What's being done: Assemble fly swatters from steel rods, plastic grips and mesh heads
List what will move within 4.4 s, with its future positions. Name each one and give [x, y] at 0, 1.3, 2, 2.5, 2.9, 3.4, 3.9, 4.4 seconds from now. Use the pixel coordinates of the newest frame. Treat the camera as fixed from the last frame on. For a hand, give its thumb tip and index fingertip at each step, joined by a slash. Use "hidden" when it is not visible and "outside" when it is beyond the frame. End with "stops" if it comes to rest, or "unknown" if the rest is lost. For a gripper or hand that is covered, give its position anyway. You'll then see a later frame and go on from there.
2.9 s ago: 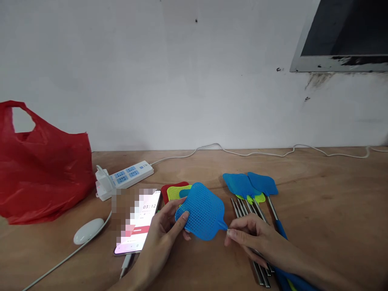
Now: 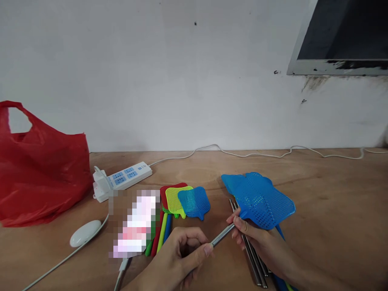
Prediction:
blue mesh swatter head: [267, 205] [268, 199] [273, 188] [267, 197] [268, 186] [244, 180] [246, 186] [246, 186]
steel rod with blue grip: [205, 250] [205, 246] [212, 238] [209, 228] [215, 228] [268, 235] [269, 240] [269, 240]
right hand: [233, 215]/[229, 222] [233, 212]/[233, 217] [257, 190]/[243, 207] [247, 196]/[235, 206] [240, 200]/[230, 211] [248, 199]/[258, 217] [254, 202]/[264, 216] [233, 208]/[243, 216]

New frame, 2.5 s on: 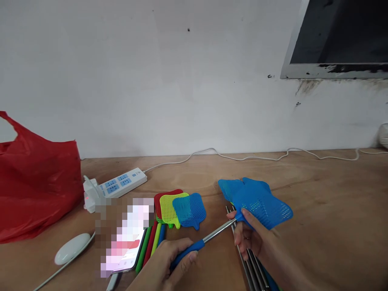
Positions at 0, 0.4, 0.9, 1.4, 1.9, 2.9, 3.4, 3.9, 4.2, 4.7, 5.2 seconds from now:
blue mesh swatter head: [264, 205] [264, 195] [241, 186] [243, 193] stops
steel rod with blue grip: [203, 242] [208, 243] [266, 246] [267, 252] [267, 252] hidden hidden hidden hidden hidden hidden
lime plastic grip: [156, 240] [156, 240] [156, 240] [156, 240] [156, 240] [156, 240] [156, 240] [157, 249] [155, 251] [166, 255] [175, 258]
right hand: [243, 206]/[231, 216] [235, 210]/[225, 221] [245, 206]/[256, 225] [252, 208]/[263, 223] [230, 216]/[240, 224] [229, 228]/[236, 235] [231, 228]/[237, 237] [230, 228]/[236, 236] [231, 228]/[236, 236] [232, 230]/[236, 238] [231, 225]/[238, 233]

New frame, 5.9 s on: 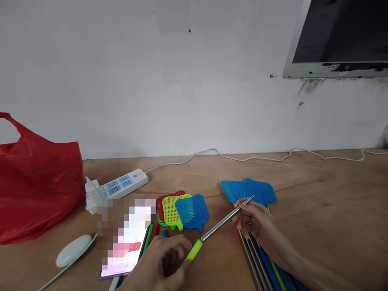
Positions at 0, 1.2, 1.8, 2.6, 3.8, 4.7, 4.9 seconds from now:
lime plastic grip: [185, 262] [192, 261] [240, 275] [242, 281] [247, 286] [278, 287] [280, 287]
steel rod: [224, 220] [218, 234] [238, 235] [237, 238] [238, 238] [244, 235] [244, 235]
lime mesh swatter head: [173, 209] [173, 209] [174, 206] [173, 217] [170, 219] [178, 228] [183, 231]
left hand: [193, 262]/[191, 268] [201, 261]/[200, 263] [182, 238]/[187, 224] [182, 238]/[186, 225] [179, 237]/[173, 200] [179, 243]/[182, 208] [185, 262]/[188, 207]
right hand: [238, 201]/[236, 206] [227, 222]/[220, 229] [232, 206]/[231, 219] [232, 209]/[230, 225] [230, 209]/[228, 225] [229, 210]/[225, 231] [229, 210]/[224, 232]

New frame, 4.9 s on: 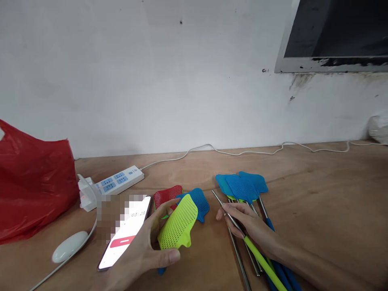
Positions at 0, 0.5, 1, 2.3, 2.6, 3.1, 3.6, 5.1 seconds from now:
lime plastic grip: [266, 265] [278, 268] [288, 272] [294, 279] [298, 279] [234, 279] [172, 284] [174, 256]
steel rod: [235, 222] [236, 228] [239, 238] [245, 252] [247, 253] [231, 239] [202, 244] [208, 227]
lime mesh swatter head: [178, 222] [181, 213] [179, 209] [183, 221] [186, 222] [228, 178] [244, 196] [260, 182]
left hand: [179, 249]/[182, 200] [179, 216]/[181, 207] [177, 211]/[178, 207] [181, 222]/[171, 201] [183, 225]/[174, 203] [179, 219]/[184, 217] [201, 253]/[197, 260] [192, 250]/[199, 234]
right hand: [222, 201]/[218, 221] [220, 210]/[214, 228] [220, 223]/[213, 234] [216, 234]/[210, 257] [217, 233]/[215, 255] [227, 201]/[224, 206] [220, 220]/[215, 219] [245, 187]/[238, 197]

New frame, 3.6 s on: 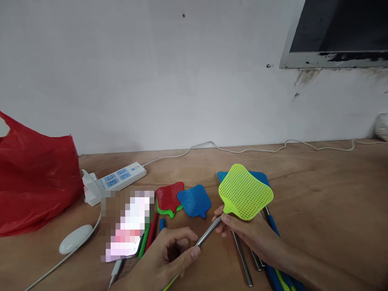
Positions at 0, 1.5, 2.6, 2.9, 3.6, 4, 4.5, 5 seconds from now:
lime plastic grip: [175, 276] [171, 252] [178, 247] [189, 238] [211, 249] [270, 255] [269, 260] [269, 260]
steel rod: [203, 238] [209, 222] [200, 227] [211, 219] [227, 217] [254, 220] [254, 221] hidden
lime mesh swatter head: [246, 192] [259, 179] [247, 191] [254, 182] [248, 169] [228, 169] [232, 182] [233, 182]
steel rod: [252, 249] [252, 249] [252, 249] [252, 249] [252, 249] [252, 249] [252, 249] [240, 238]
left hand: [203, 247]/[198, 254] [194, 244]/[200, 229] [199, 237]/[201, 242] [201, 239]/[194, 257] [193, 238]/[196, 248] [193, 238]/[188, 258] [192, 239]/[183, 260] [191, 237]/[183, 258]
right hand: [222, 215]/[216, 214] [247, 184]/[240, 193] [229, 202]/[224, 213] [237, 192]/[235, 203] [236, 190]/[233, 201] [236, 186]/[246, 203] [240, 195]/[243, 196] [237, 209]/[244, 218]

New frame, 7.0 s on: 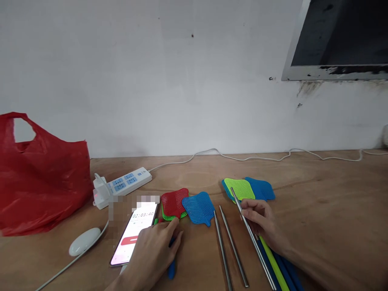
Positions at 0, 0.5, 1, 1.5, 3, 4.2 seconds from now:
blue plastic grip: [172, 255] [179, 265] [185, 252] [185, 249] [196, 236] [278, 264]
steel rod: [253, 238] [243, 215] [232, 211] [228, 213] [229, 214] [255, 221]
left hand: [175, 230]/[173, 237] [190, 247]/[183, 252] [198, 249]/[195, 246] [198, 241]/[198, 245] [199, 242]/[194, 256] [203, 262]/[205, 221]
right hand: [238, 209]/[244, 219] [245, 194]/[242, 203] [243, 196]/[238, 196] [241, 200]/[236, 200] [237, 206]/[239, 211] [244, 192]/[239, 211]

